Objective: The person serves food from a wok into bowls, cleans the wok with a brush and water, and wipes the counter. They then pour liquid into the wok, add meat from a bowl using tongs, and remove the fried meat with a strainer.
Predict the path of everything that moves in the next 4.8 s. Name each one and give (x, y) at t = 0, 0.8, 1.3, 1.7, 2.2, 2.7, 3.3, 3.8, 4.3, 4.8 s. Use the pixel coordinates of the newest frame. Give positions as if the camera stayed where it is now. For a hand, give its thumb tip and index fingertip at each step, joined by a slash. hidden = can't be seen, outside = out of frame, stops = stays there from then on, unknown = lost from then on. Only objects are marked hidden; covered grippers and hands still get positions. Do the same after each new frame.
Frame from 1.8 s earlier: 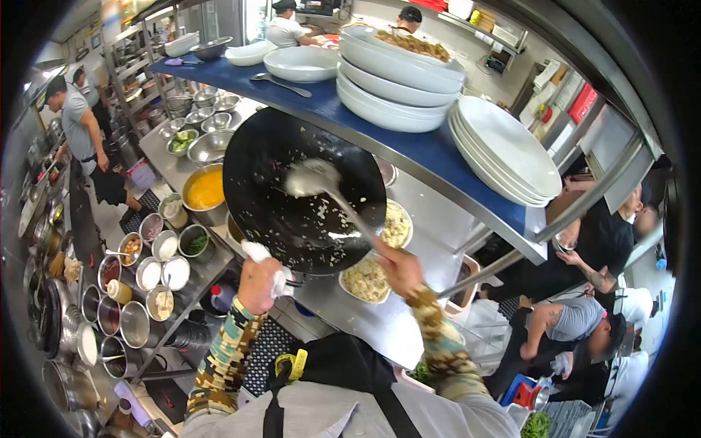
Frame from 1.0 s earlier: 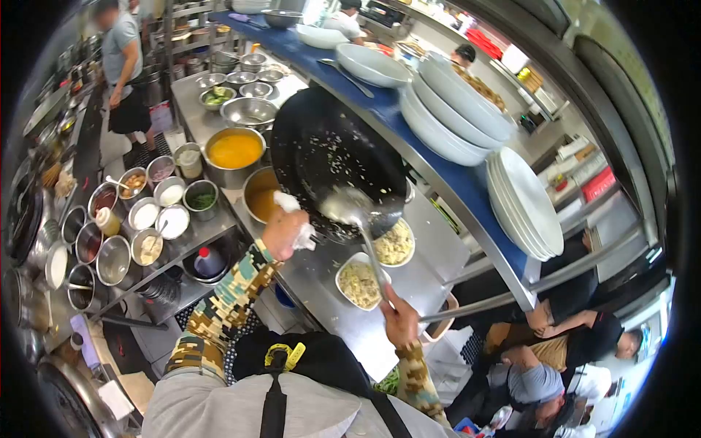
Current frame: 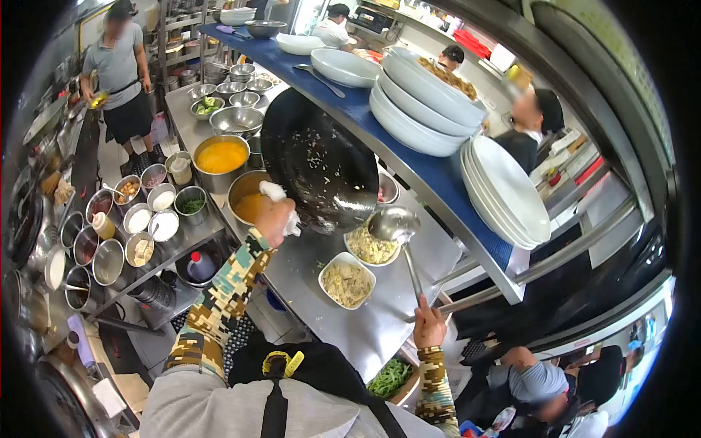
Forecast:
large black wok: (320, 160) (58, 329) hidden hidden hidden hidden hidden hidden hidden hidden
long steel ladle with wooden handle: (409, 258) (157, 339) hidden hidden hidden hidden hidden hidden hidden hidden
crumpled white cloth: (280, 208) outside hidden outside outside outside stops
left hand: (292, 202)/(289, 205) (105, 437)/(109, 437) unknown
right hand: (418, 311)/(422, 297) (240, 377)/(227, 359) unknown

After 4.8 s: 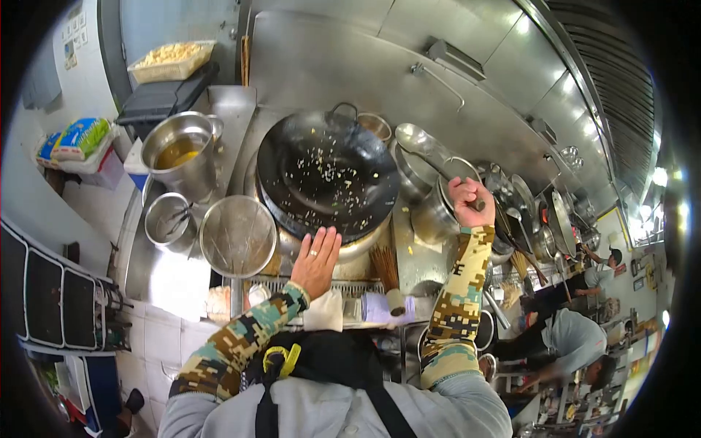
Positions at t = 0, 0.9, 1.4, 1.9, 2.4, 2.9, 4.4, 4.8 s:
long steel ladle with wooden handle: (438, 166) (435, 162) (447, 160) (396, 230) (396, 224) (405, 226) (402, 218) (203, 145)
bamboo wok brush: (388, 279) (388, 279) (379, 272) (346, 188) (324, 184) (337, 164) (329, 184) (318, 213)
left hand: (330, 263)/(337, 237) (410, 316)/(415, 295) (367, 291)/(371, 279) (329, 202)/(345, 186) (320, 197)/(325, 189) (330, 195)/(337, 184) (323, 200)/(325, 192) (317, 239)/(313, 222)
right hand: (471, 179)/(461, 179) (429, 176)/(430, 172) (472, 174)/(461, 172) (420, 252)/(407, 248) (426, 251)/(412, 241) (437, 255)/(421, 245) (413, 289)/(419, 288) (209, 196)/(218, 158)

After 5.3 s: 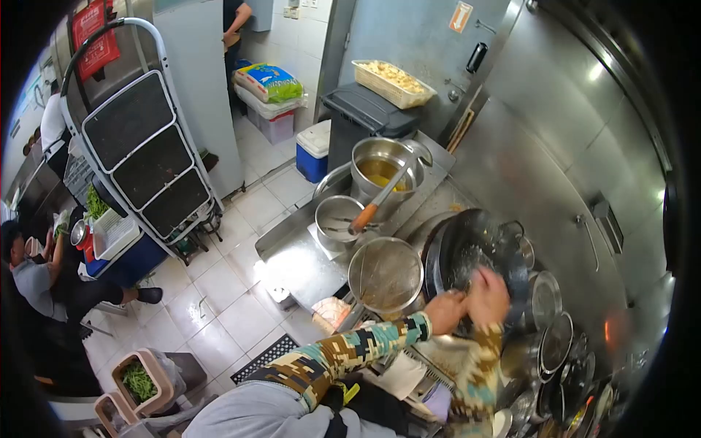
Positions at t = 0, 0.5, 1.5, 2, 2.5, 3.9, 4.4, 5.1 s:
crumpled white cloth: (370, 345) (370, 345) (374, 337) (377, 333) (410, 330) (378, 316) (440, 318) (428, 289)
bamboo wok brush: (462, 298) (510, 320) (490, 255) (511, 274) (485, 258) (472, 319) (492, 331) (507, 293)
left hand: (460, 320)/(471, 303) (462, 373)/(476, 356) (372, 348)/(377, 328) (385, 341)/(387, 334) (415, 341)/(420, 323) (405, 316)/(394, 298) (459, 319)/(454, 325) (442, 293)/(437, 296)
right hand: (473, 275)/(478, 270) (523, 336)/(523, 325) (492, 272)/(492, 269) (506, 293)/(508, 284) (486, 274)/(488, 268) (491, 335)/(494, 323) (507, 342)/(509, 331) (511, 308)/(514, 299)

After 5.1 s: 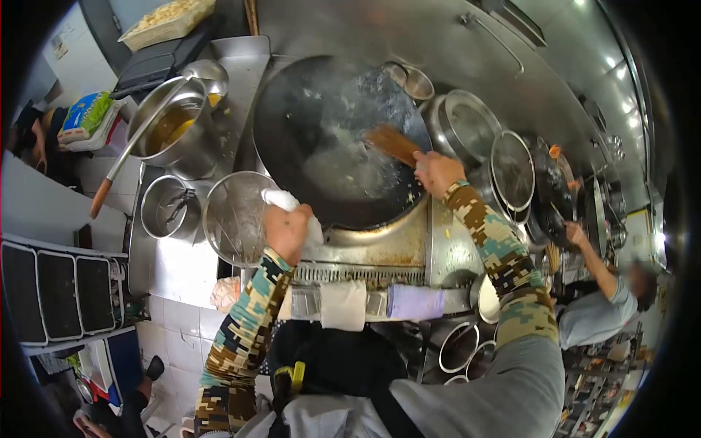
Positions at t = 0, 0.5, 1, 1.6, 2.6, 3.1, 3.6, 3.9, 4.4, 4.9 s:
large black wok: (341, 142) (339, 131) (341, 150) (345, 146) (348, 154) (356, 139) stops
crumpled white cloth: (291, 210) (264, 194) (258, 200) (270, 187) (273, 199) (329, 210) (288, 266) (282, 277) (292, 276) hidden
bamboo wok brush: (399, 148) (341, 204) (446, 168) (434, 146) (511, 70) (358, 157) (390, 96) (409, 95) (447, 101) (406, 158)
left hand: (304, 208)/(302, 214) (292, 212)/(286, 208) (293, 219)/(293, 223) (314, 218)/(296, 205) (310, 213)/(300, 203) (353, 206)/(344, 203) (313, 275)/(305, 254) (305, 298)/(295, 270) (320, 291)/(308, 264) (385, 249)/(395, 220)
right hand: (415, 163)/(414, 150) (385, 258)/(384, 239) (479, 216)/(485, 197) (474, 187)/(477, 173) (555, 140)/(553, 123) (396, 157)/(396, 145) (401, 135)/(407, 128) (443, 136)/(442, 127) (460, 133)/(464, 124) (452, 184)/(449, 168)

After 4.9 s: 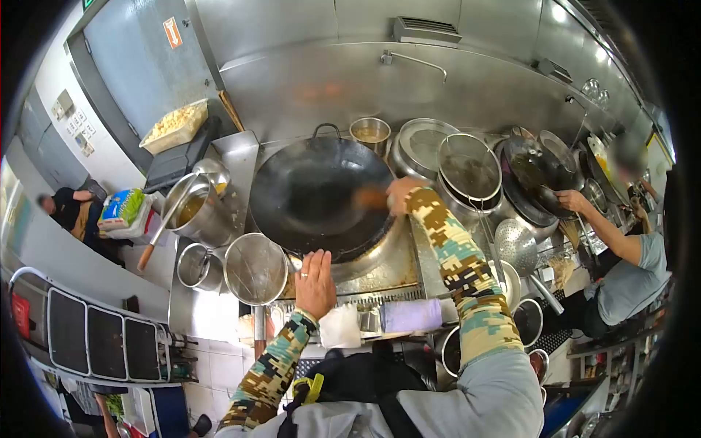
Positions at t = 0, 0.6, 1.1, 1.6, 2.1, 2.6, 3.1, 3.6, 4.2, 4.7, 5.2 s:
bamboo wok brush: (376, 199) (410, 285) stops
fine mesh strainer with wire handle: (470, 166) (470, 166) (470, 166) (463, 172) (368, 162) (290, 193) (293, 195) (308, 194) (333, 191) (322, 197) (319, 198)
folded white towel: (340, 326) (340, 326) (340, 326) (340, 326) (340, 326) (341, 326) (340, 326) (461, 298) (493, 212) (493, 212) (485, 194)
steel pot for dark broth: (466, 205) (466, 205) (466, 205) (466, 205) (466, 205) (466, 205) (466, 205) (466, 205) (464, 194) (457, 195) (451, 188)
left hand: (330, 281)/(327, 253) (340, 289)/(337, 265) (458, 268)/(454, 252) (486, 219)/(489, 226) (295, 308)/(304, 295) (227, 316)/(235, 300) (232, 305)/(240, 290) (252, 309)/(259, 293) (286, 307)/(291, 288) (294, 309)/(297, 293) (286, 309)/(285, 287)
right hand: (392, 207)/(388, 193) (404, 341)/(413, 330) outside outside (412, 437)/(418, 425) (347, 344)/(353, 342) (342, 342)/(345, 344) (468, 287)/(476, 285) (499, 199)/(500, 198) (490, 183)/(491, 187) (484, 179)/(489, 181)

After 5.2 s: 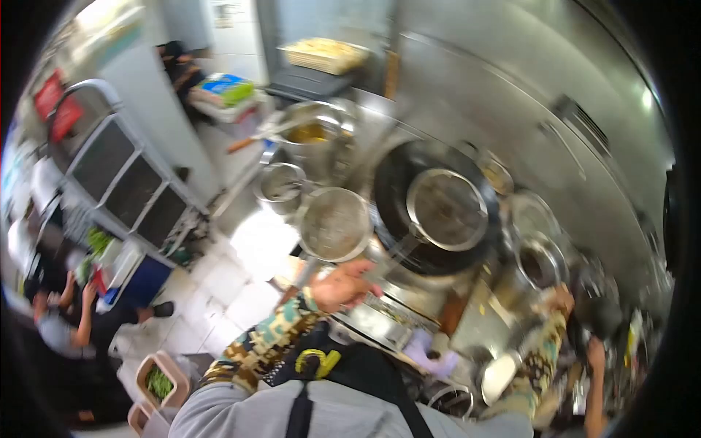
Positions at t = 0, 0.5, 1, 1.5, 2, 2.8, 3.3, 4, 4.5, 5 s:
fine mesh strainer with wire handle: (447, 210) (436, 214) (409, 211) (403, 208) (398, 204) (389, 200) (384, 200) (470, 212) (568, 273) (563, 295)
folded white towel: (551, 298) (555, 262) (547, 236) (538, 219) (528, 210) (510, 185) (496, 181) (545, 302) (539, 325) (507, 396)
steel pot for dark broth: (530, 274) (521, 259) (515, 243) (510, 234) (501, 225) (481, 220) (469, 218) (537, 268) (530, 300) (530, 300)
left hand: (370, 288)/(376, 267) (362, 281)/(377, 275) (357, 276)/(364, 273) (351, 273)/(361, 271) (347, 270)/(358, 269) (343, 269)/(353, 268) (339, 270)/(349, 271) (384, 285)/(400, 276) (485, 327)/(497, 316) (485, 351)/(483, 360)
right hand: (560, 286)/(561, 290) (556, 250)/(563, 252) (548, 228)/(556, 227) (538, 217)/(547, 216) (531, 207)/(537, 205) (507, 198)/(514, 197) (495, 196)/(499, 196) (556, 291)/(555, 294) (552, 319)/(546, 321) (530, 401)/(520, 378)

